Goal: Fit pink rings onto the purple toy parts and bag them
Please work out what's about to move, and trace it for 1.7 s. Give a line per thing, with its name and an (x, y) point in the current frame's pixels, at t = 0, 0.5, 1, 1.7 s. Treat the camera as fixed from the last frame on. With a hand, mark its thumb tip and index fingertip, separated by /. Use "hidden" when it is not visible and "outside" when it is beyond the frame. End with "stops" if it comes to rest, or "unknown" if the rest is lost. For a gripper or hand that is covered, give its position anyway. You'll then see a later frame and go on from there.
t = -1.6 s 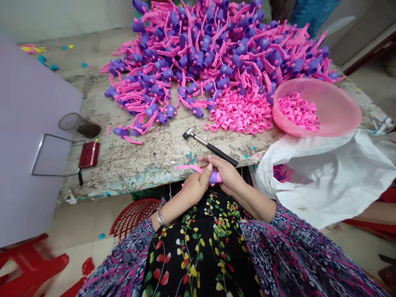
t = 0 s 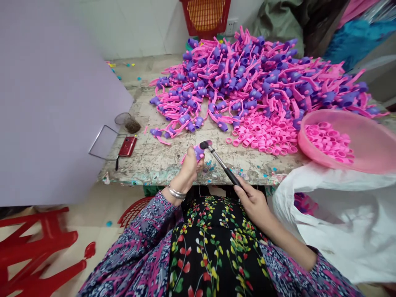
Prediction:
purple toy part with pink legs and ring: (199, 153) (203, 158) (216, 162) (277, 180)
small hammer with black handle: (223, 167) (226, 159) (230, 160) (234, 160)
left hand: (192, 145)/(201, 157) (199, 150)/(209, 164) (209, 153)/(229, 160) (245, 189)/(246, 188)
right hand: (240, 187)/(235, 176) (236, 174)/(235, 164) (236, 175)/(234, 165) (282, 175)/(275, 175)

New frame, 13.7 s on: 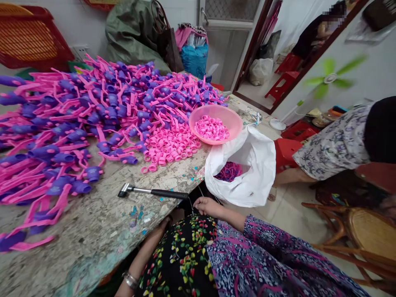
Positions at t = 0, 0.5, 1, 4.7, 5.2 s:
right hand: (194, 206)/(193, 207) (191, 207)/(191, 206) (193, 209)/(191, 204) (181, 192)/(177, 191) (145, 165)/(146, 158)

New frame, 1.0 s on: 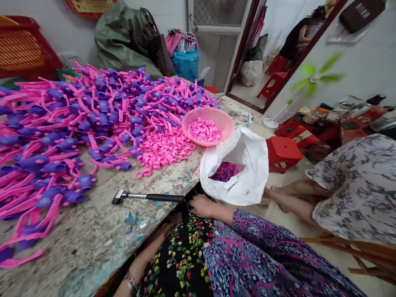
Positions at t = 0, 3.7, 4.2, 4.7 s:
right hand: (191, 212)/(188, 207) (176, 195)/(172, 194) (139, 170)/(140, 163) (135, 148)/(139, 144)

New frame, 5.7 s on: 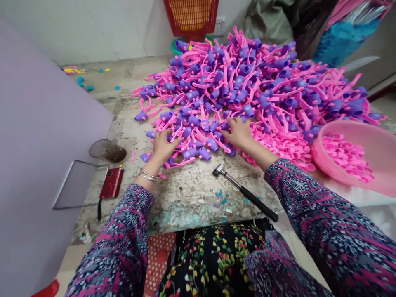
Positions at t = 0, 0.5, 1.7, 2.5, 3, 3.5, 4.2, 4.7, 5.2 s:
purple toy part with pink legs: hidden (152, 147) (194, 146) (247, 222) (250, 229) (255, 229) (258, 227) (259, 235) (271, 215)
pink plastic ring: hidden hidden hidden (261, 214) (261, 216) (272, 203) (273, 219) (265, 230) (269, 206)
left hand: (179, 138)/(172, 132) (174, 162)/(165, 148) (207, 151)/(199, 138) (249, 212)/(244, 202) (254, 212)/(250, 214) (260, 224)/(250, 204) (260, 241)/(251, 188) (261, 246)/(259, 194) (253, 228)/(270, 217)
right hand: (222, 131)/(225, 119) (246, 173)/(241, 166) (251, 160)/(249, 153) (259, 222)/(256, 210) (262, 224)/(254, 211) (278, 211)/(266, 197) (278, 224)/(267, 209) (263, 234)/(255, 222) (266, 209)/(264, 200)

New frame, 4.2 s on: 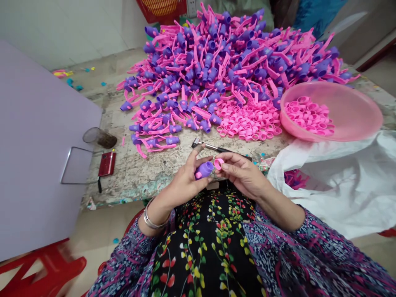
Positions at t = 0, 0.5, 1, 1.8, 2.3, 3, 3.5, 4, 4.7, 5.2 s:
purple toy part with pink legs: (205, 170) (207, 177) (217, 160) (211, 166) (209, 170) (209, 175) (211, 176) (212, 173) (210, 171) (210, 175)
pink plastic ring: (219, 164) (215, 174) (225, 160) (223, 165) (220, 168) (223, 170) (220, 172) (220, 172) (218, 169) (216, 173)
left hand: (213, 183)/(207, 146) (214, 187)/(217, 152) (210, 177)/(220, 165) (209, 160)/(210, 156) (205, 161)/(207, 180) (207, 163)/(209, 186) (208, 163)/(207, 185) (213, 165)/(212, 178) (211, 165)/(208, 177) (209, 165)/(207, 179)
right hand: (221, 166)/(217, 159) (214, 177)/(208, 170) (221, 162)/(223, 157) (216, 168)/(218, 163) (218, 172)/(216, 160) (225, 174)/(220, 164) (221, 176)/(218, 166) (219, 175)/(216, 169) (217, 171)/(215, 165) (214, 178)/(211, 168)

